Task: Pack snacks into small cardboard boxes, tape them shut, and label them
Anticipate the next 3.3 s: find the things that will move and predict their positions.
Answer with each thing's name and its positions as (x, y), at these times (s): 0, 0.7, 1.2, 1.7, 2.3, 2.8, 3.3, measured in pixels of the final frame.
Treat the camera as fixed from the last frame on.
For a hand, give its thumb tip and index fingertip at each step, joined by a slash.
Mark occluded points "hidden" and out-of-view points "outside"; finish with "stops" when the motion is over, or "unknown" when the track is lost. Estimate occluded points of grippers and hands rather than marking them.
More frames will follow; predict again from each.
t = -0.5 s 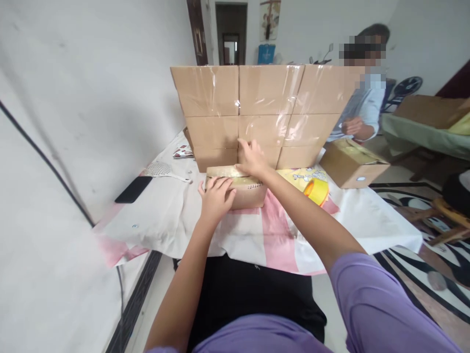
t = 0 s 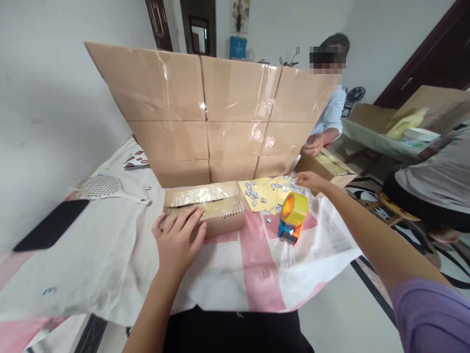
small taped cardboard box: (205, 209) (199, 207) (201, 207) (188, 216) stops
small blue and white label: hidden hidden (298, 176) (246, 204) (227, 211) (228, 213) (230, 210)
left hand: (201, 224)/(203, 208) (184, 229)/(188, 213) (190, 231)/(194, 211) (160, 233)/(164, 210) (162, 230)/(163, 215) (166, 232)/(164, 219) (171, 236)/(168, 225)
right hand: (292, 182)/(295, 183) (301, 182)/(303, 184) (297, 174)/(299, 177) (248, 203)/(253, 210) (228, 210)/(232, 214) (227, 212)/(230, 216) (231, 216)/(228, 207)

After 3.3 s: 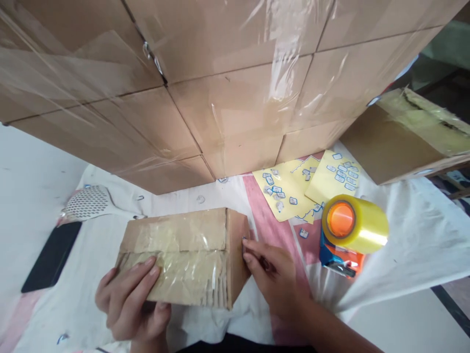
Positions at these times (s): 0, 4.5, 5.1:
small taped cardboard box: (184, 259) (430, 169) (430, 169)

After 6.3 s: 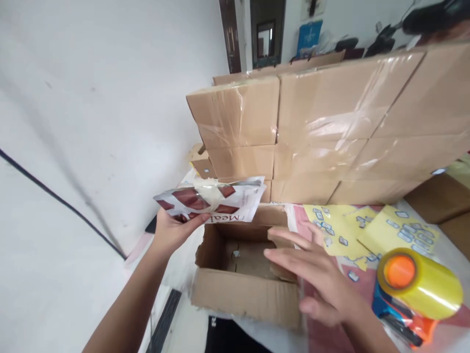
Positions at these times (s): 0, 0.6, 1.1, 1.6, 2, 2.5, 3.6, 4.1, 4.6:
small taped cardboard box: (246, 265) (255, 280) (254, 267) (256, 273) (259, 257) (256, 252) (254, 272) stops
orange and blue dispenser with yellow tape: (411, 294) (411, 294) (411, 294) (411, 294) (411, 294) (411, 294) (356, 326) (381, 351) hidden
white and brown snack packets: (211, 200) (255, 233) (260, 251) (260, 251) hidden hidden hidden hidden hidden
left hand: (207, 212)/(198, 198) (250, 235)/(242, 220) (215, 238)/(216, 233) (218, 298)/(219, 257) (222, 248)/(215, 231) (271, 274)/(265, 247) outside outside unknown
right hand: (296, 308)/(267, 253) (309, 255)/(307, 258) (322, 259)/(314, 247) (296, 242)/(283, 220) (306, 233)/(293, 213) (450, 284)/outside outside outside/(433, 350) unknown

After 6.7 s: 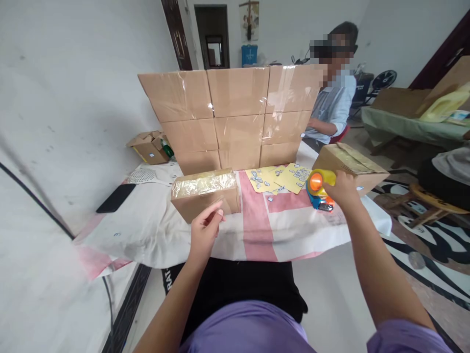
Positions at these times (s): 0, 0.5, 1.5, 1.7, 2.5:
strip of clear tape: (224, 211) (215, 205) (183, 187) (189, 189) (214, 177)
left hand: (222, 210)/(222, 202) (223, 220)/(216, 200) (184, 206)/(174, 184) (188, 207)/(189, 193) (182, 218)/(177, 205)
right hand: (318, 177)/(325, 175) (219, 200)/(215, 208) (187, 182)/(188, 182) (189, 181)/(190, 183) (217, 166)/(220, 165)

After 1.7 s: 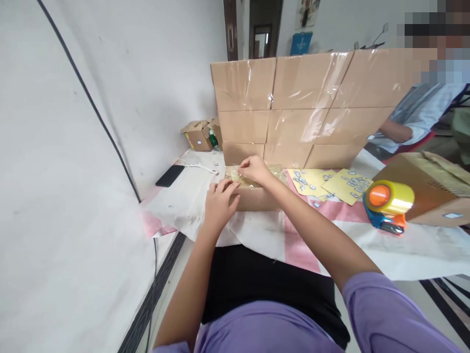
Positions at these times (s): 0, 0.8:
strip of clear tape: (238, 178) (259, 171)
left hand: (237, 195)/(239, 183) (230, 205)/(228, 192)
right hand: (238, 171)/(239, 173) (264, 160)/(267, 160)

